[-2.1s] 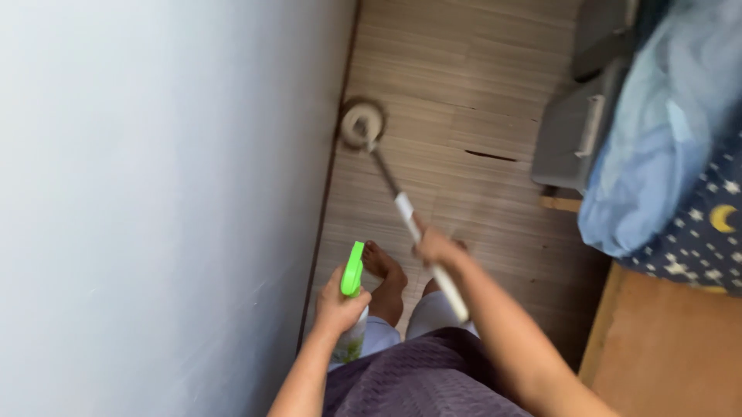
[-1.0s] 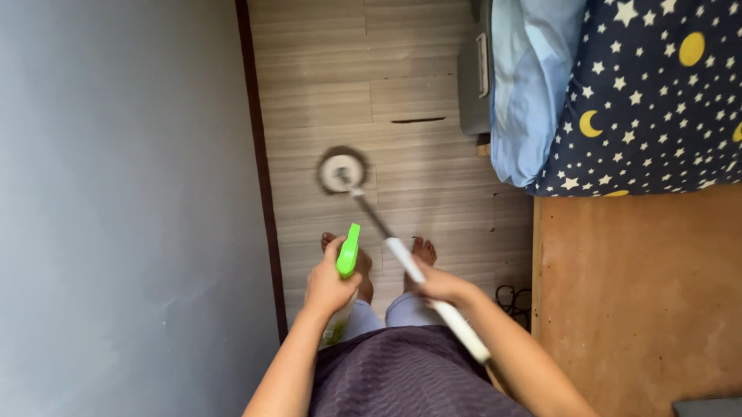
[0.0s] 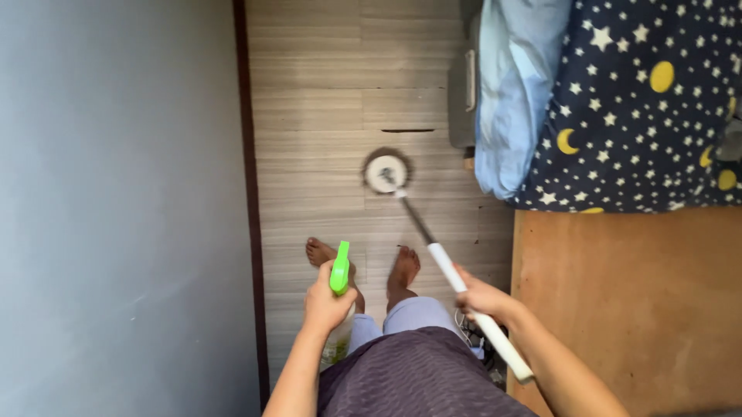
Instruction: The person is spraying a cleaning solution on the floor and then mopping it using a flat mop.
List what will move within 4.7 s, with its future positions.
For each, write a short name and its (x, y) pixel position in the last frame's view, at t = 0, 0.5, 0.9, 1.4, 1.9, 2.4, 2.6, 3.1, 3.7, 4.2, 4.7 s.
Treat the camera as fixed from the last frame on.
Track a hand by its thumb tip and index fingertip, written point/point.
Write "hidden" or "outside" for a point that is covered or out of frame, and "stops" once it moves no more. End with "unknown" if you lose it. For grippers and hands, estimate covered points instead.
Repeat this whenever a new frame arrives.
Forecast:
spray bottle with green trigger head: (337, 293) (303, 276) (293, 258) (328, 247) (350, 241) (343, 227) (330, 241) (333, 266) (336, 270) (346, 279) (352, 275)
round-head mop with white handle: (434, 246) (336, 228) (450, 218) (453, 120) (388, 129) (409, 122) (452, 93) (333, 97) (438, 178) (339, 189) (441, 193)
left hand: (352, 288)/(337, 261) (317, 267)/(302, 238) (309, 252)/(297, 223) (343, 242)/(324, 217) (363, 233)/(341, 211) (354, 212)/(328, 190) (339, 227)/(308, 209) (335, 246)/(305, 235) (338, 249)/(305, 237) (348, 260)/(316, 248) (360, 266)/(336, 245)
right hand: (458, 304)/(454, 260) (367, 270)/(351, 237) (456, 275)/(466, 241) (454, 160)/(460, 134) (412, 175)/(406, 142) (439, 166)/(432, 134) (470, 137)/(468, 106) (371, 129)/(357, 97) (497, 188)/(460, 168) (371, 209)/(360, 185) (485, 207)/(469, 187)

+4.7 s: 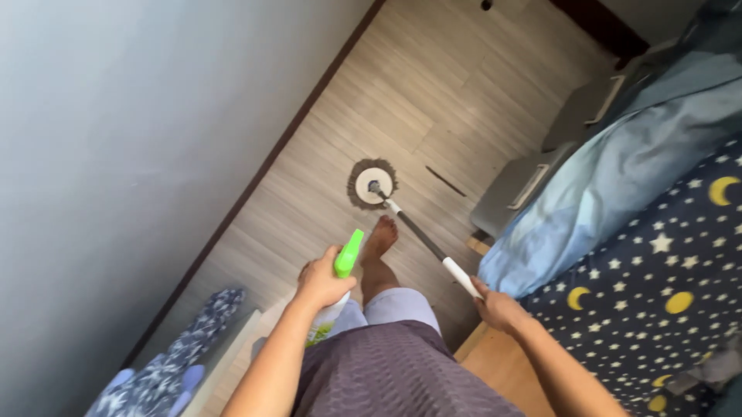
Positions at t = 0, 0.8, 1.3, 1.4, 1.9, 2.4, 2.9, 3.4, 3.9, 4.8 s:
spray bottle with green trigger head: (339, 281) (258, 330) (240, 328) (235, 328) (246, 326) (299, 328) (345, 351) (386, 400) (386, 413) (332, 337)
round-head mop with white handle: (448, 261) (312, 249) (327, 239) (340, 209) (307, 258) (376, 326) (340, 309) (354, 336) (360, 358) (396, 332)
left hand: (351, 279)/(342, 247) (274, 321)/(268, 294) (254, 317)/(250, 292) (249, 318)/(244, 296) (263, 319)/(260, 290) (315, 334)/(318, 308) (351, 366)/(353, 344) (388, 416)/(400, 396) outside/(394, 403) (334, 352)/(354, 326)
right hand: (475, 298)/(472, 272) (313, 287)/(320, 257) (336, 270)/(340, 244) (342, 238)/(348, 215) (312, 293)/(315, 267) (364, 362)/(377, 344) (326, 358)/(334, 333) (339, 368)/(334, 371) (338, 394)/(336, 393) (373, 350)/(381, 342)

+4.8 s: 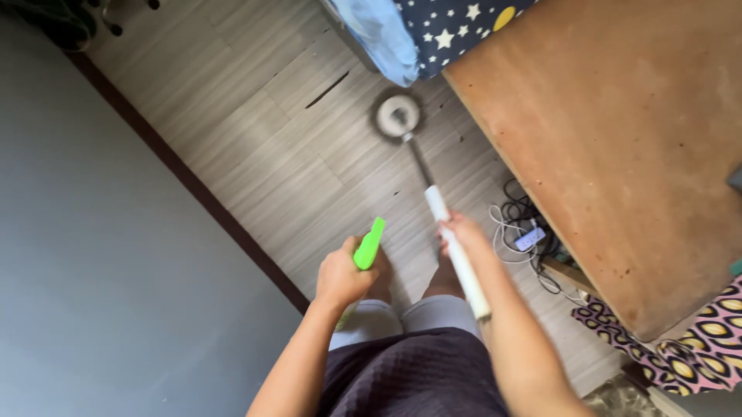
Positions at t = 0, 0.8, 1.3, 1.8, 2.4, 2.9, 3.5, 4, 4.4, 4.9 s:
spray bottle with green trigger head: (361, 266) (333, 270) (333, 271) (358, 265) (342, 253) (334, 246) (344, 240) (351, 237) (355, 237) (368, 247)
round-head mop with white handle: (432, 191) (384, 209) (376, 223) (448, 189) (427, 192) (451, 114) (452, 116) (443, 164) (474, 138) (462, 182)
left hand: (374, 270)/(363, 240) (347, 263)/(339, 252) (349, 264)/(342, 252) (373, 267)/(367, 250) (358, 248)/(355, 233) (350, 242)/(345, 230) (357, 238)/(354, 228) (366, 234)/(363, 221) (370, 234)/(367, 220) (384, 246)/(382, 231)
right hand: (439, 221)/(439, 210) (394, 242)/(395, 223) (389, 260)/(388, 237) (453, 221)/(458, 210) (426, 222)/(435, 210) (445, 126)/(452, 118) (445, 135)/(452, 124) (440, 196)/(448, 183) (471, 151)/(470, 148) (451, 210)/(458, 202)

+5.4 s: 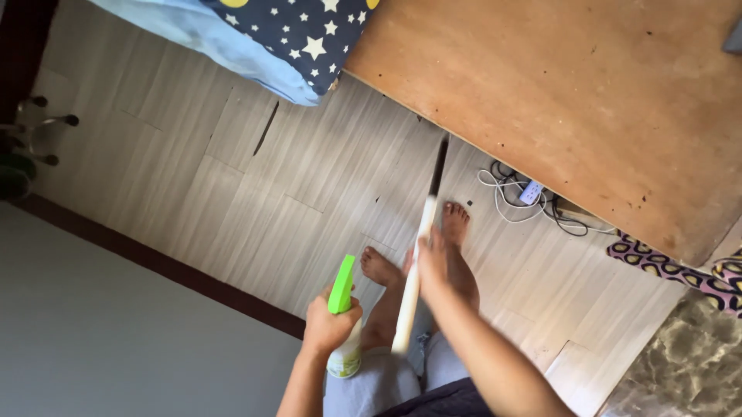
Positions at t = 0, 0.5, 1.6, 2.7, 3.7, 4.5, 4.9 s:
spray bottle with green trigger head: (341, 314) (336, 310) (330, 313) (309, 324) (310, 324) (289, 327) (288, 344)
round-head mop with white handle: (431, 202) (477, 169) (458, 219) (433, 219) (396, 165) (407, 233) (394, 193)
left hand: (355, 306)/(351, 290) (351, 303)/(346, 285) (346, 306)/(342, 290) (325, 313)/(321, 299) (323, 315)/(318, 297) (304, 315)/(301, 301) (302, 331)/(299, 316)
right hand: (420, 240)/(427, 228) (476, 186)/(479, 178) (455, 251)/(455, 235) (446, 256)/(445, 240) (404, 195)/(407, 182) (434, 257)/(432, 245) (412, 228)/(411, 210)

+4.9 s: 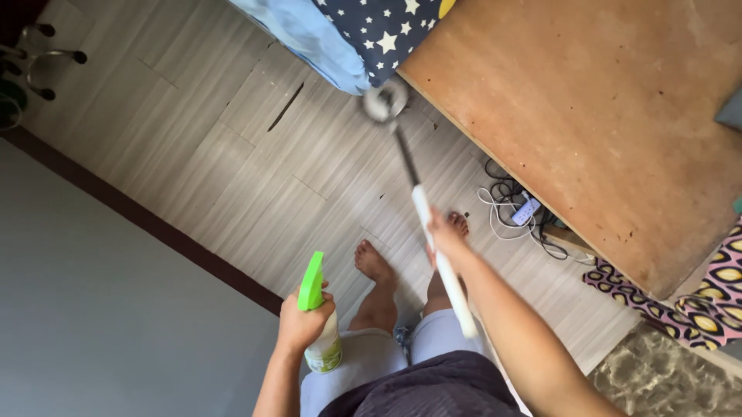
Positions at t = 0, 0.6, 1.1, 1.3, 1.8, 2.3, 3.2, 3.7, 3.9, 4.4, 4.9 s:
spray bottle with green trigger head: (314, 310) (331, 298) (350, 303) (352, 299) (351, 296) (351, 286) (387, 208) (392, 203) (387, 204) (373, 224) (331, 280)
round-head mop with white handle: (417, 190) (437, 259) (442, 209) (435, 267) (486, 166) (457, 226) (471, 179) (472, 177) (471, 175) (450, 243) (433, 139)
left hand: (330, 300)/(326, 287) (349, 289)/(343, 276) (366, 294)/(348, 260) (367, 287)/(351, 258) (367, 288)/(349, 254) (369, 278)/(352, 242) (400, 210)/(390, 196) (401, 208)/(391, 180) (397, 209)/(390, 192) (386, 228)/(374, 189) (346, 275)/(327, 231)
right hand: (429, 224)/(429, 208) (464, 288)/(457, 272) (451, 239)/(446, 232) (458, 299)/(453, 283) (492, 181)/(484, 182) (473, 260)/(469, 250) (473, 280)/(488, 252) (471, 228)/(475, 218) (470, 226)/(471, 211) (466, 310)/(470, 279) (425, 180)/(427, 169)

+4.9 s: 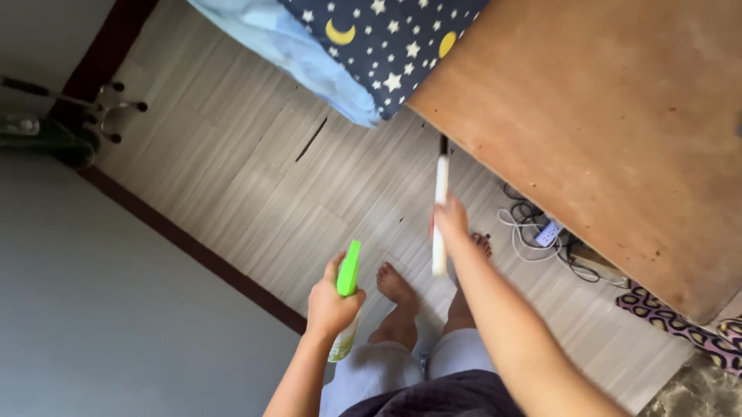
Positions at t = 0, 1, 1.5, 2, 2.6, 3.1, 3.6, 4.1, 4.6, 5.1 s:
spray bottle with green trigger head: (344, 297) (331, 313) (334, 304) (345, 307) (353, 291) (361, 290) (360, 303) (362, 309) (362, 310) (373, 317)
round-head mop with white handle: (443, 164) (427, 144) (417, 137) (415, 174) (429, 197) (443, 151) (446, 237) (469, 180) (477, 198) (478, 254)
left hand: (358, 291)/(342, 251) (343, 304)/(332, 268) (346, 297)/(335, 261) (358, 303)/(347, 265) (366, 287)/(356, 252) (375, 285)/(366, 247) (375, 299)/(364, 261) (377, 304)/(366, 268) (378, 305)/(365, 270) (389, 313)/(378, 276)
right hand: (436, 203)/(439, 193) (421, 179)/(429, 164) (414, 175)/(422, 161) (418, 226)/(428, 208) (433, 259)/(440, 236) (433, 186)/(445, 172) (446, 296)/(455, 279) (463, 228)/(468, 212) (478, 247)/(479, 234) (477, 308)/(482, 291)

